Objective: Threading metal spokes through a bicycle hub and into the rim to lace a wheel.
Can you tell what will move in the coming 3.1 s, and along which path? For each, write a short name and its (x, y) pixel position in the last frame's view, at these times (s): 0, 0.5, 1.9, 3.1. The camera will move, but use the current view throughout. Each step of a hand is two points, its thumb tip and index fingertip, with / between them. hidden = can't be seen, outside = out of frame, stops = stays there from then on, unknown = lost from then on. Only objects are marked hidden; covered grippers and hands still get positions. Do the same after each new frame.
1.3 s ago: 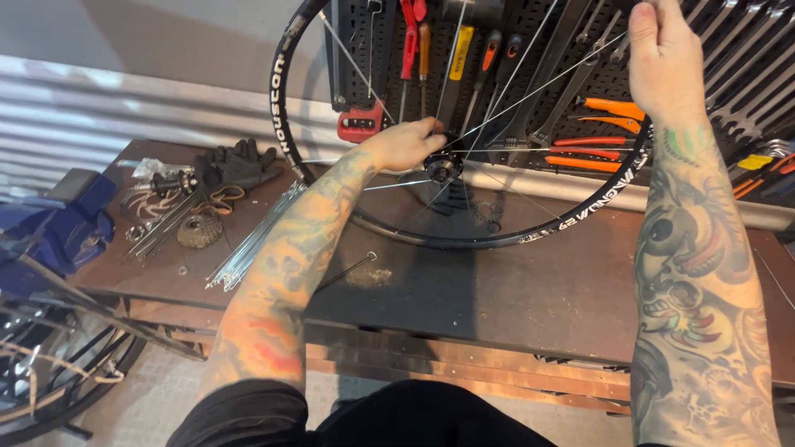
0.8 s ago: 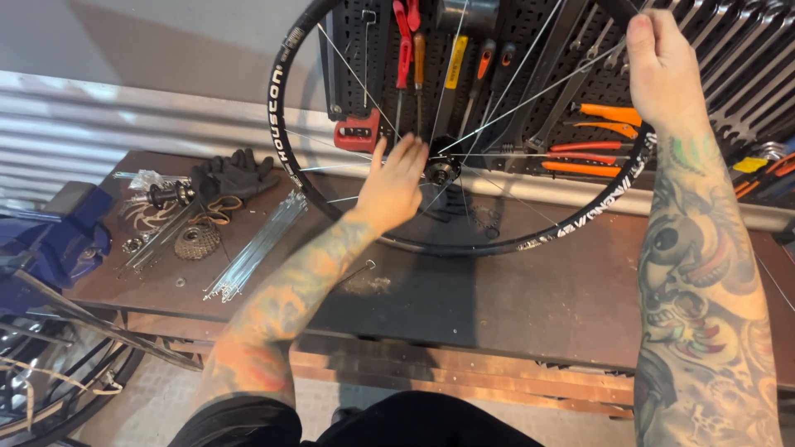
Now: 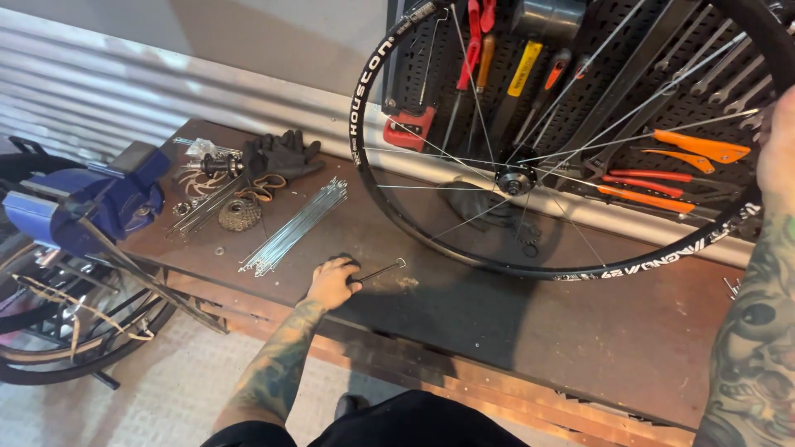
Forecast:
black bicycle wheel with partly laced spokes: (547, 134) (565, 131) (510, 133) (612, 174)
left hand: (360, 285)/(360, 269) (374, 135)/(366, 129) (335, 171)/(334, 172) (362, 152)/(377, 141)
right hand: (791, 91)/(765, 126) outside/(794, 124) (729, 25)/(704, 63) outside

